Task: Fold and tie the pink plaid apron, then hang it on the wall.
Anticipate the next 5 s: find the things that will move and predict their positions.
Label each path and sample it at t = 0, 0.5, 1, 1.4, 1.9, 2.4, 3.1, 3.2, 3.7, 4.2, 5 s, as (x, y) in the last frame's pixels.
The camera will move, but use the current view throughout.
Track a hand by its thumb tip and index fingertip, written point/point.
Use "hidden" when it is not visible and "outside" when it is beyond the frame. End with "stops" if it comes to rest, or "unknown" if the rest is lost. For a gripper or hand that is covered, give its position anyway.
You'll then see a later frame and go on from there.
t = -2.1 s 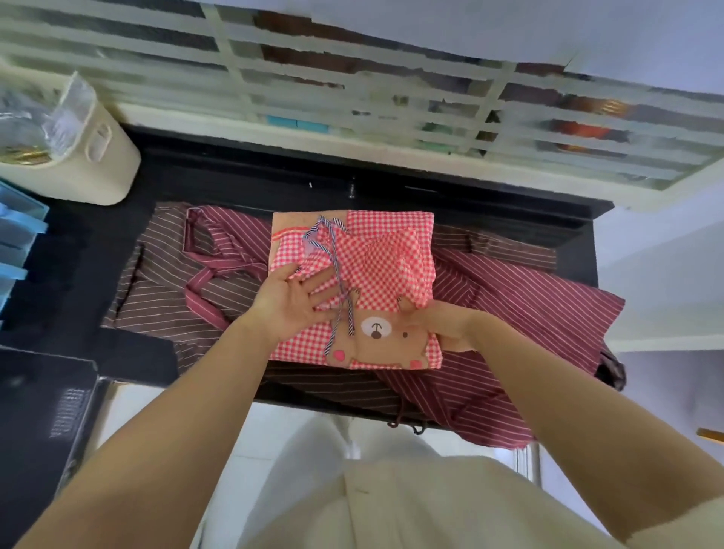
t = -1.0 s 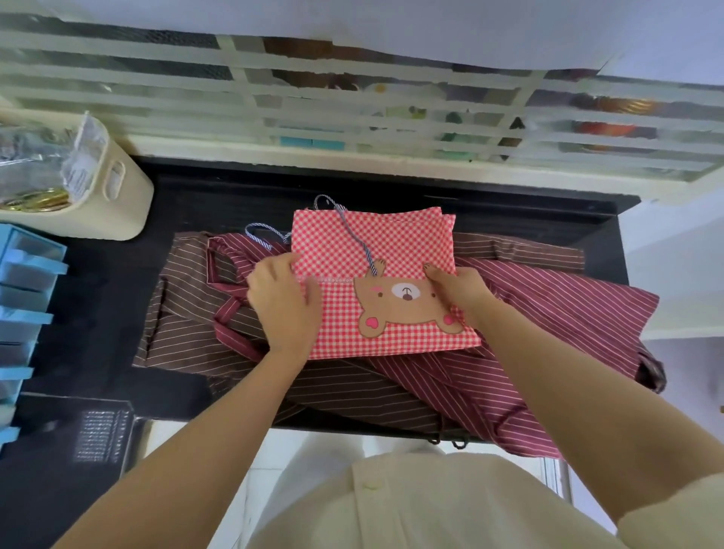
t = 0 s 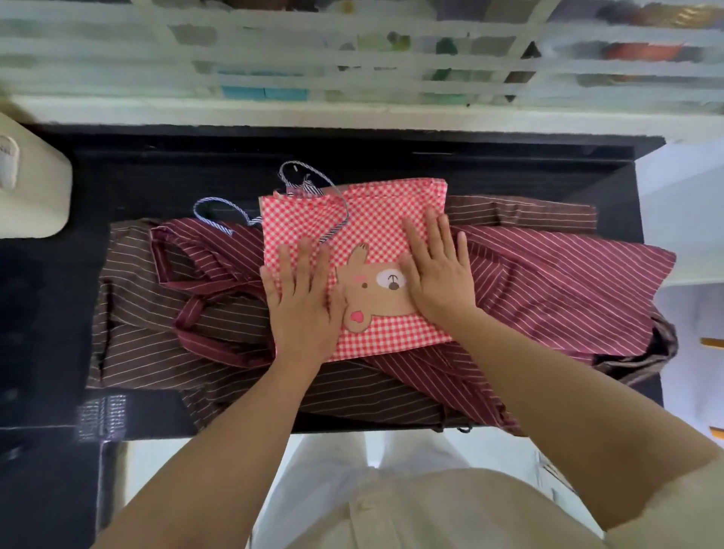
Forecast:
pink plaid apron: (358, 269) (362, 270) (364, 276) (367, 306) (420, 230) (385, 381) (374, 358) (375, 354) (380, 354) (375, 339) (378, 329)
left hand: (335, 282)/(317, 245) (293, 262)/(266, 256) (288, 275)/(285, 272) (287, 300)/(289, 296) (300, 276)/(308, 253) (300, 423)/(308, 397) (323, 375)/(267, 324) (332, 365)/(277, 311) (313, 346)/(310, 345) (297, 332)/(303, 352) (297, 315)/(284, 327)
right hand: (405, 255)/(412, 218) (417, 244)/(445, 252) (425, 252)/(426, 248) (439, 268)/(434, 276) (542, 245)/(510, 242) (451, 402)/(447, 387) (466, 323)/(466, 370) (466, 321)/(466, 366) (371, 357)/(380, 334) (375, 312)/(379, 314) (367, 303)/(370, 281)

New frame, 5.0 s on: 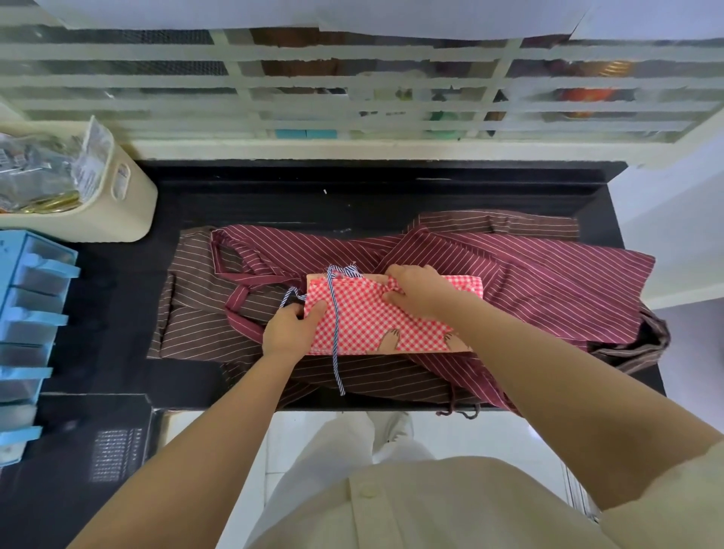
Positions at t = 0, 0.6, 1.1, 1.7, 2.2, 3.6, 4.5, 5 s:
pink plaid apron: (391, 315) (396, 277) (412, 192) (398, 292) (417, 288) (409, 288) (418, 300) (416, 315)
left hand: (323, 299)/(311, 315) (367, 260)/(362, 282) (387, 206)/(380, 190) (396, 314)/(389, 305) (412, 295)/(420, 285) (394, 282)/(373, 268) (399, 317)/(405, 276) (399, 329)/(401, 308)
right hand: (381, 291)/(384, 276) (414, 261)/(408, 268) (441, 226)/(431, 214) (416, 316)/(415, 306) (420, 322)/(424, 292) (431, 273)/(445, 303) (438, 327)/(443, 284) (425, 330)/(440, 310)

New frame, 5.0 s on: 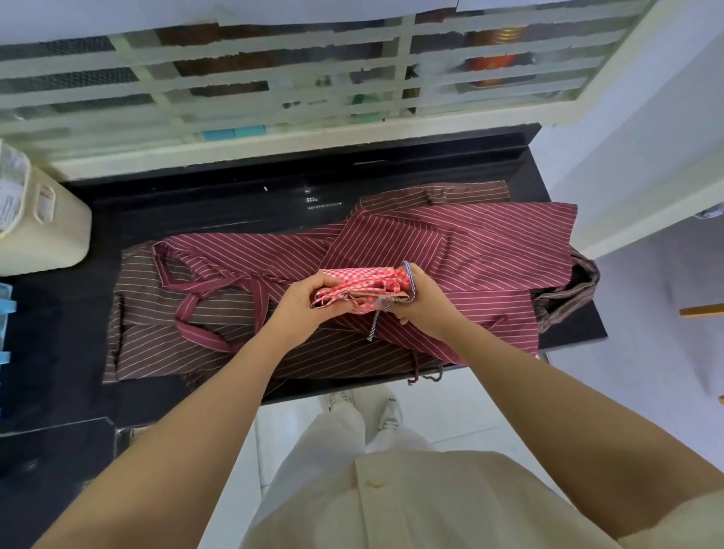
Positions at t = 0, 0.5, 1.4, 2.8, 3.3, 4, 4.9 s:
pink plaid apron: (364, 289) (360, 290) (358, 291) (346, 365) (358, 411) (356, 421) (342, 430)
left hand: (350, 305)/(349, 284) (343, 282)/(330, 286) (338, 283)/(315, 271) (367, 401)/(358, 374) (372, 428)/(364, 392) (298, 407)/(311, 411) (312, 413)/(297, 448)
right hand: (375, 302)/(385, 280) (380, 284)/(389, 292) (383, 284)/(388, 283) (475, 324)/(464, 323) (354, 425)/(349, 398) (346, 430)/(353, 404) (337, 507)/(317, 432)

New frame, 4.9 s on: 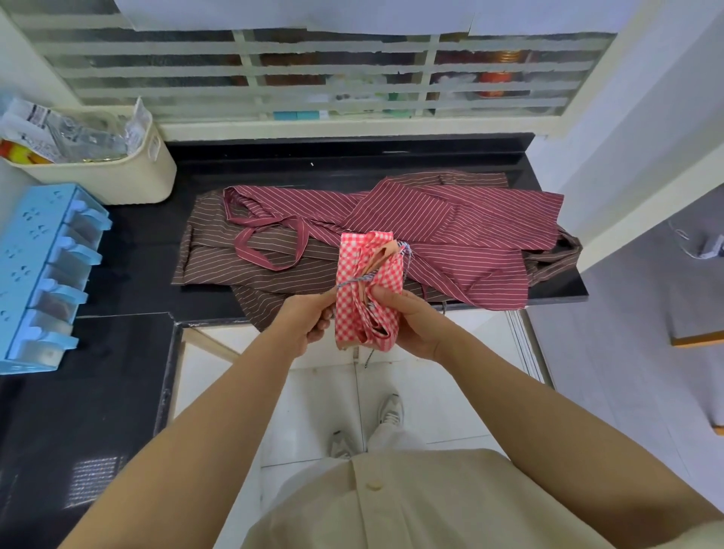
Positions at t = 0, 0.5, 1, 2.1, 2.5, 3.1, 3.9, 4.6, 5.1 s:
pink plaid apron: (369, 289) (367, 258) (354, 260) (396, 232) (401, 238) (390, 221) (393, 249) (364, 225) (342, 213)
left hand: (343, 294)/(332, 309) (354, 291)/(353, 264) (336, 290)/(340, 267) (384, 234)/(372, 236) (384, 231)/(388, 242) (383, 214)/(391, 220) (392, 226)/(386, 245) (359, 217)/(367, 226) (337, 214)/(346, 220)
right hand: (369, 297)/(350, 291) (367, 263)/(371, 269) (357, 267)/(363, 271) (386, 238)/(396, 232) (391, 235)/(397, 241) (417, 208)/(414, 223) (406, 262)/(400, 264) (373, 208)/(374, 217) (356, 224)/(354, 218)

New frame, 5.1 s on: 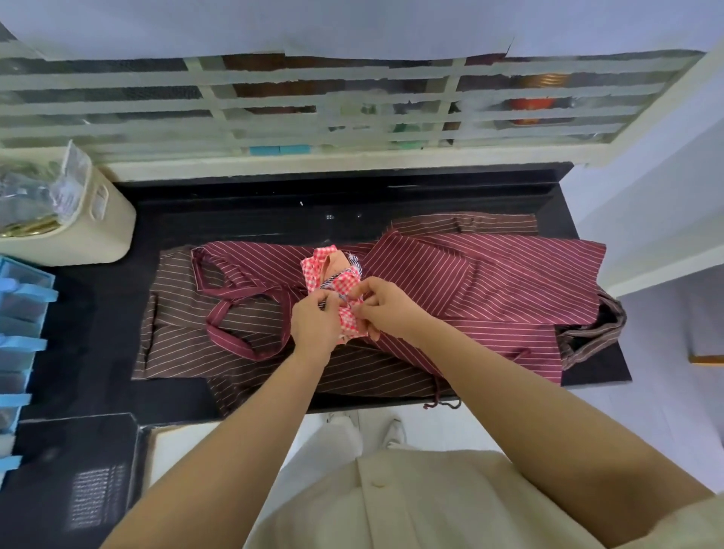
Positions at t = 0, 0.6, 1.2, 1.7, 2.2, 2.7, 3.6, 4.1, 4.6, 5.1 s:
pink plaid apron: (337, 293) (333, 293) (331, 293) (332, 294) (334, 298) (327, 299) (322, 305) stops
left hand: (331, 293)/(343, 300) (333, 297)/(336, 294) (329, 290)/(330, 289) (328, 294)/(331, 291) (326, 298)/(325, 304) (332, 299)/(331, 307) (330, 308)/(331, 304) (326, 308)/(324, 304) (325, 312)/(316, 291) (322, 309)/(312, 290)
right hand: (355, 310)/(352, 300) (344, 292)/(352, 291) (338, 287)/(335, 285) (337, 295)/(350, 293) (351, 294)/(360, 298) (345, 297)/(349, 298) (337, 299)/(324, 289) (331, 309)/(321, 296) (325, 304)/(326, 300) (324, 304)/(326, 302)

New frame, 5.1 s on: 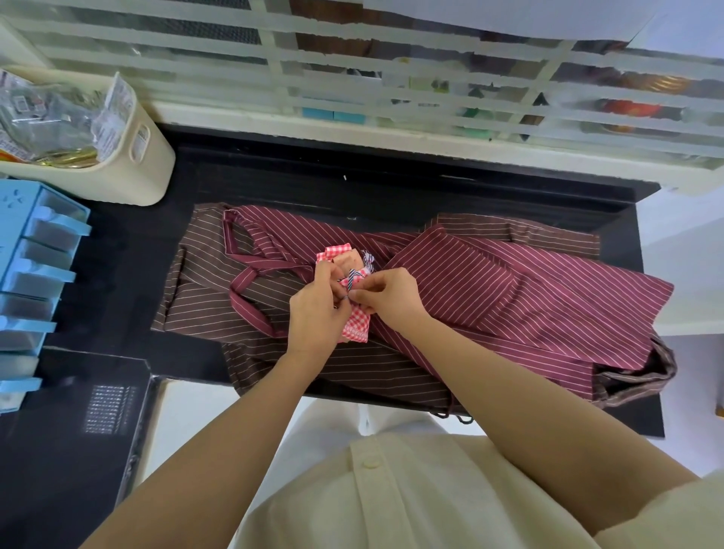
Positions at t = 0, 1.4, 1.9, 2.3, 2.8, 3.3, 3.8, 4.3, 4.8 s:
pink plaid apron: (346, 293) (335, 295) (271, 304) (177, 328) outside hidden hidden hidden hidden
left hand: (348, 297)/(341, 276) (319, 298)/(320, 300) (292, 313)/(280, 291) (190, 357)/(158, 323) outside unknown
right hand: (351, 292)/(353, 290) (358, 290)/(370, 277) (296, 303)/(283, 277) (198, 329)/(189, 287) outside unknown

